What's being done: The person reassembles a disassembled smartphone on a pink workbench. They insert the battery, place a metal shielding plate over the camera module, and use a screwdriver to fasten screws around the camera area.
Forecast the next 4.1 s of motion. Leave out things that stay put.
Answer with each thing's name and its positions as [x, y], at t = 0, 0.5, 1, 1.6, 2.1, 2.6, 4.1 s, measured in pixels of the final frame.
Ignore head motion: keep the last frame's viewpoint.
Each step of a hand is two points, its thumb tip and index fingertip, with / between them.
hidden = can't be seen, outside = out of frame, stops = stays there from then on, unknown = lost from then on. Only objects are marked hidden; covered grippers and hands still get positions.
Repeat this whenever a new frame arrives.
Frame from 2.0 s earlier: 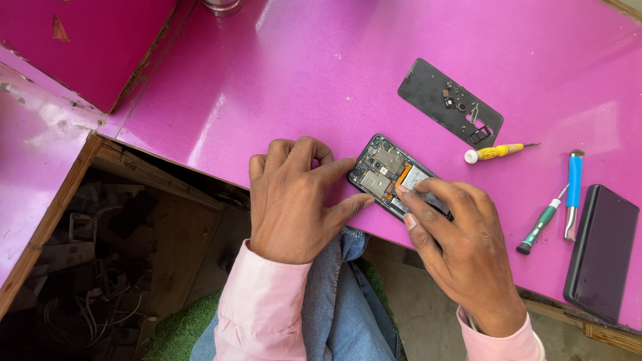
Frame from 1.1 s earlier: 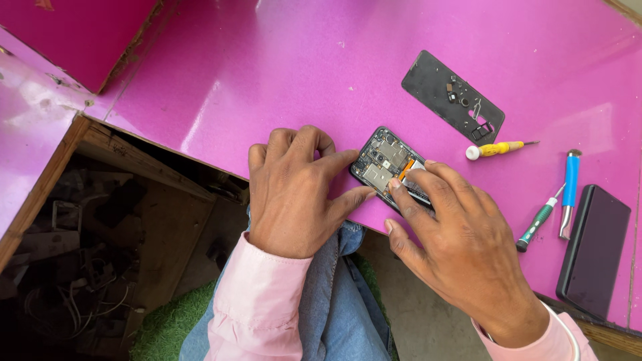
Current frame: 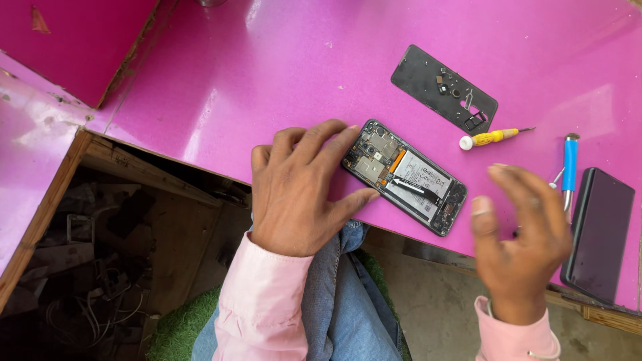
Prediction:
left hand: [373, 197]/[352, 125] [387, 202]/[365, 141] [377, 201]/[350, 122] [375, 198]/[360, 158] [369, 192]/[357, 152] [368, 192]/[344, 121] [304, 103]/[297, 109]
right hand: [476, 195]/[489, 172] [467, 191]/[472, 193] [453, 190]/[456, 194] [449, 186]/[452, 189] [443, 182]/[445, 186] [439, 181]/[442, 186] [436, 175]/[438, 177]

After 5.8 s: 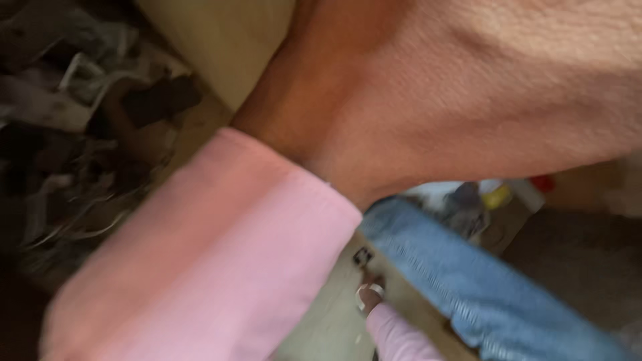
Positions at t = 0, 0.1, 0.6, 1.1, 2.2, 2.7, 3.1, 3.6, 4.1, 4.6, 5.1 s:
black shielding plate: [362, 258] [362, 258] [350, 236] [328, 250] outside outside outside outside outside outside outside
right hand: [341, 259]/[345, 257] [341, 250]/[346, 248] [338, 216]/[348, 215] [315, 236]/[333, 227] outside outside outside outside outside outside outside

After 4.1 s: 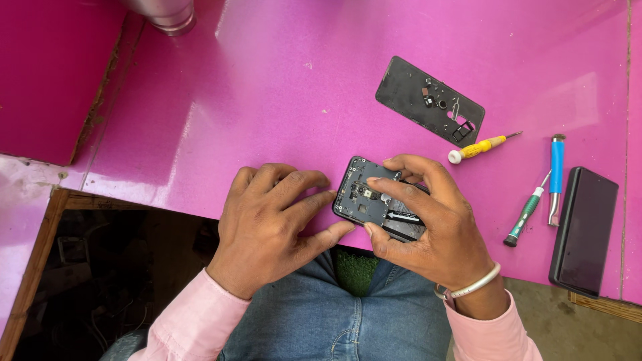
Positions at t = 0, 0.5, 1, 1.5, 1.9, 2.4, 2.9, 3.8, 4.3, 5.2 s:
opened smartphone with exposed battery: [391, 202] [386, 201] [381, 201] [381, 200] [383, 202] [383, 201] [389, 206] [380, 211] [367, 210] [362, 214]
black shielding plate: [366, 192] [360, 191] [354, 192] [353, 192] [355, 193] [356, 192] [357, 197] [350, 202] [337, 200] [331, 207]
left hand: [347, 226]/[329, 194] [343, 222]/[324, 194] [342, 223]/[323, 197] [338, 224]/[333, 199] [340, 224]/[334, 202] [337, 224]/[335, 201] [342, 253]/[333, 205] [324, 251]/[326, 215] [316, 252]/[322, 210] [316, 250]/[330, 198]
right hand: [368, 231]/[373, 180] [361, 228]/[364, 181] [357, 230]/[353, 188] [352, 232]/[344, 186] [353, 231]/[356, 168] [348, 232]/[353, 169] [350, 254]/[357, 204] [347, 249]/[342, 227] [326, 253]/[349, 188] [322, 251]/[354, 188]

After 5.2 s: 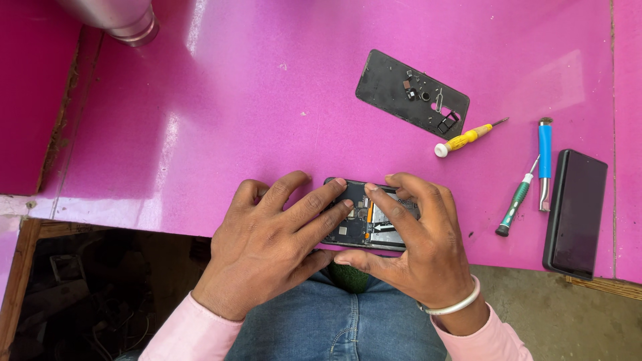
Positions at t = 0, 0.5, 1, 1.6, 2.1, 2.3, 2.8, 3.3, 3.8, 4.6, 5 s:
opened smartphone with exposed battery: [379, 216] [376, 214] [372, 214] [371, 217] [363, 217] [365, 192] [318, 223] [322, 230] [322, 235] [324, 235] [328, 244]
black shielding plate: [346, 212] [346, 210] [344, 210] [341, 210] [335, 205] [347, 167] [304, 193] [312, 203] [306, 214] [310, 210] [321, 221]
left hand: [331, 263]/[344, 202] [335, 259]/[342, 202] [330, 258]/[342, 201] [330, 256]/[342, 184] [309, 260]/[279, 159] [303, 265]/[257, 153] [301, 220]/[284, 170] [309, 228]/[296, 178] [324, 227]/[310, 198] [329, 222]/[315, 206] [339, 236]/[329, 217]
right hand: [339, 265]/[371, 188] [337, 262]/[370, 191] [340, 260]/[369, 194] [351, 264]/[375, 180] [336, 253]/[376, 173] [334, 226]/[387, 149] [346, 214]/[336, 185] [361, 219]/[343, 206] [352, 226]/[342, 212] [350, 223]/[340, 208] [357, 213]/[347, 202]

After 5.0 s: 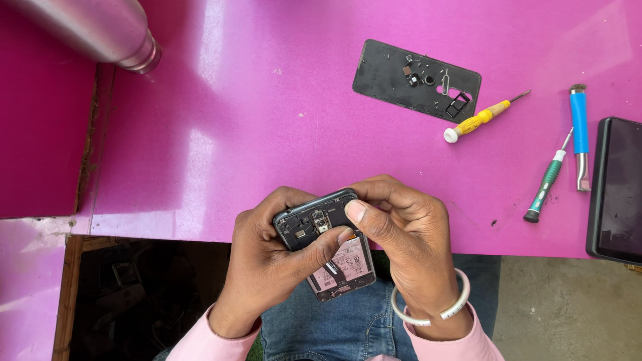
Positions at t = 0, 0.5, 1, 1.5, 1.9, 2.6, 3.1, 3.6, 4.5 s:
opened smartphone with exposed battery: [328, 247] [329, 247] [340, 247] [349, 253] [367, 247] [360, 256] [360, 255] [349, 254] [362, 242]
black shielding plate: [318, 220] [320, 218] [334, 217] [344, 218] [368, 207] [358, 219] [357, 219] [341, 210] [353, 205]
left hand: [340, 236]/[327, 215] [341, 234]/[332, 216] [305, 215]/[335, 206] [321, 217]/[346, 218] [340, 236]/[331, 259] [321, 213]/[345, 222] [328, 214]/[339, 229] [316, 199]/[333, 216] [346, 237]/[344, 217]
right hand: [359, 208]/[348, 196] [358, 208]/[346, 196] [368, 205]/[356, 194] [364, 204]/[356, 201] [395, 187]/[384, 181] [381, 205]/[368, 201] [378, 207]/[367, 202] [374, 234]/[360, 219] [389, 232]/[394, 183]

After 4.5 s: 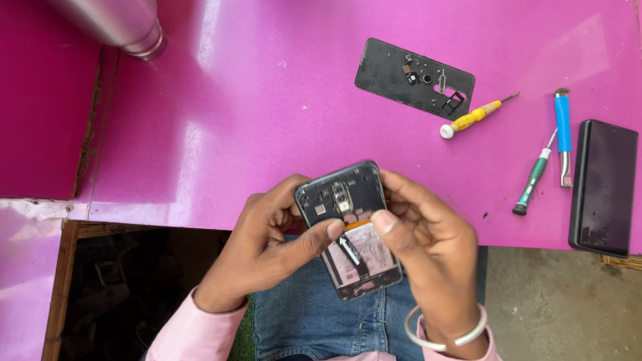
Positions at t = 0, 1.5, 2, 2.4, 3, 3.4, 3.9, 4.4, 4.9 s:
opened smartphone with exposed battery: [350, 232] [359, 247] [351, 200] [389, 200] [387, 193] stops
black shielding plate: [341, 196] [351, 217] [327, 174] [354, 191] stops
green screwdriver: [537, 171] [537, 171] [537, 171] [537, 171] [529, 171] [638, 197] [592, 126] [512, 79] [495, 85]
left hand: [334, 226]/[332, 207] [342, 249]/[344, 231] [335, 201]/[311, 170] [358, 237]/[322, 136] [360, 237]/[332, 151] [344, 247]/[346, 190] [341, 237]/[342, 204] stops
right hand: [376, 220]/[381, 174] [391, 206]/[385, 191] [343, 256]/[374, 189] [392, 239]/[407, 169] [509, 201]/[539, 207] [626, 210]/outside [554, 129]/[613, 106] [479, 88]/[524, 68] [463, 99]/[499, 82]

